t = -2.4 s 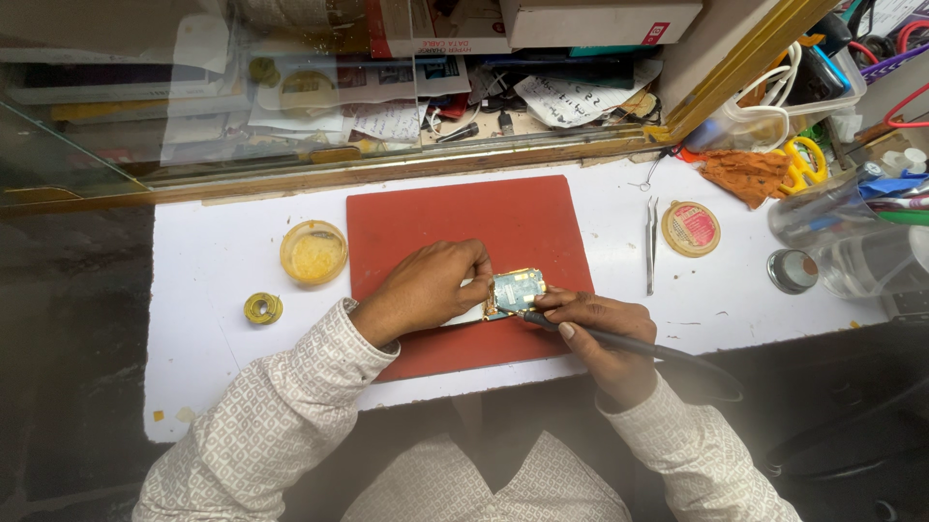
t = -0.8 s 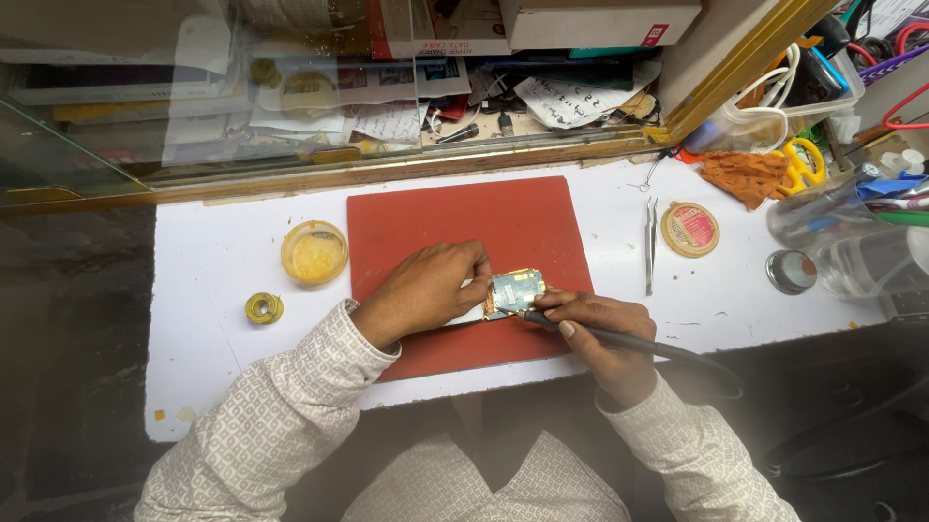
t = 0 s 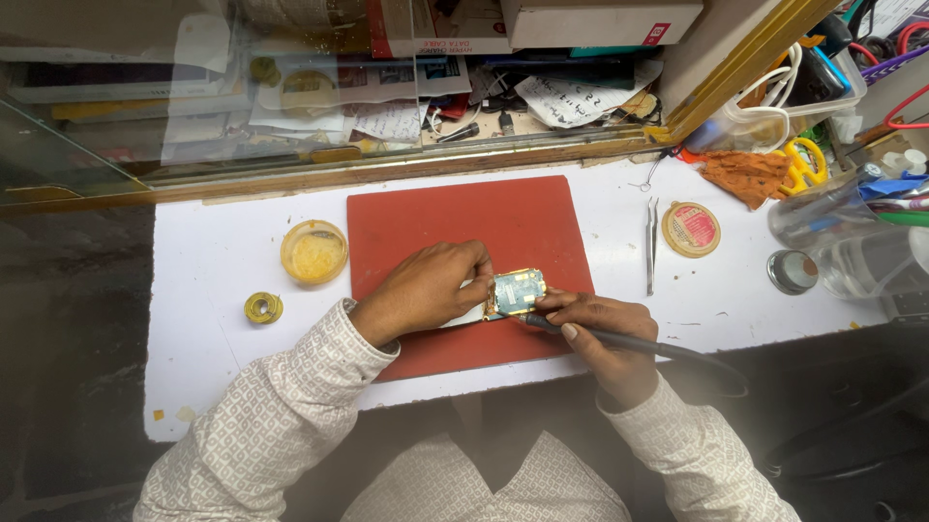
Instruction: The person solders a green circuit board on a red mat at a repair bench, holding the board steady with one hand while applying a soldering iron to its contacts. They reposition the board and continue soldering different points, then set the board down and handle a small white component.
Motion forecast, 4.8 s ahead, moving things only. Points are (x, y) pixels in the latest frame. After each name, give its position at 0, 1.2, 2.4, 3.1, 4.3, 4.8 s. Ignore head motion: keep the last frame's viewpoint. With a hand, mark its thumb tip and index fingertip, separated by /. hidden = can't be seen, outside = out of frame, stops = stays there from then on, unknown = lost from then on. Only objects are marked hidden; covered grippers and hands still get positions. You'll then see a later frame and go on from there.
black soldering iron: (581, 332) (601, 283) (592, 281) (582, 292) (584, 292) (588, 283)
small yellow solder wire spool: (261, 307) (261, 307) (417, 301) (478, 295) (482, 296) (314, 269)
left hand: (483, 287)/(477, 282) (470, 211)/(460, 209) (430, 309)/(421, 279) (473, 308)/(467, 292) (476, 308)/(474, 291) (326, 280)/(312, 264)
right hand: (565, 325)/(554, 316) (618, 272)/(596, 274) (610, 269)/(589, 270) (599, 282)/(573, 281) (602, 280)/(575, 281) (611, 269)/(584, 270)

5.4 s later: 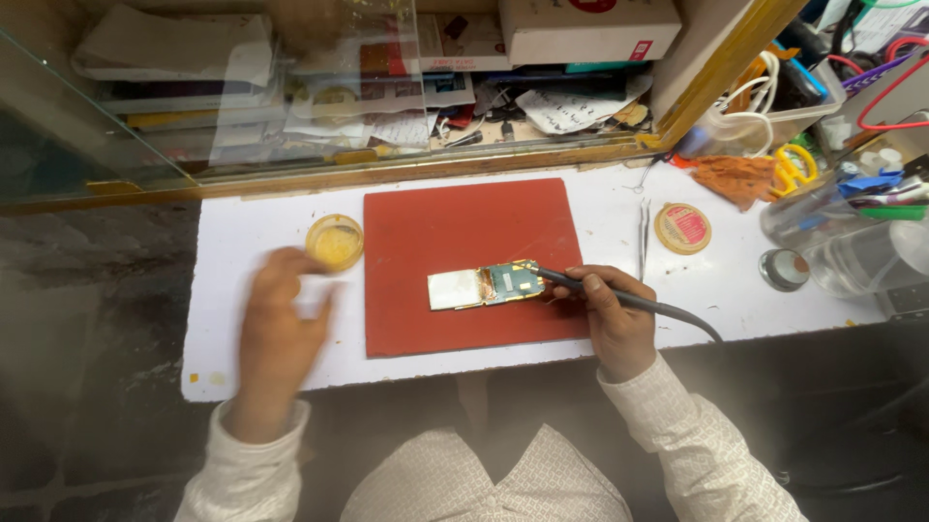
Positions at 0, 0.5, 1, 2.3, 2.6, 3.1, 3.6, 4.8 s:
black soldering iron: (584, 287) (572, 295) (579, 299) (570, 323) stops
small yellow solder wire spool: (307, 274) (285, 285) stops
left hand: (343, 289)/(323, 269) (474, 304)/(469, 270) (477, 302)/(475, 271) (486, 283)/(482, 280) stops
right hand: (592, 279)/(573, 275) (579, 289)/(566, 284) (576, 298)/(566, 288) (560, 327)/(556, 313) stops

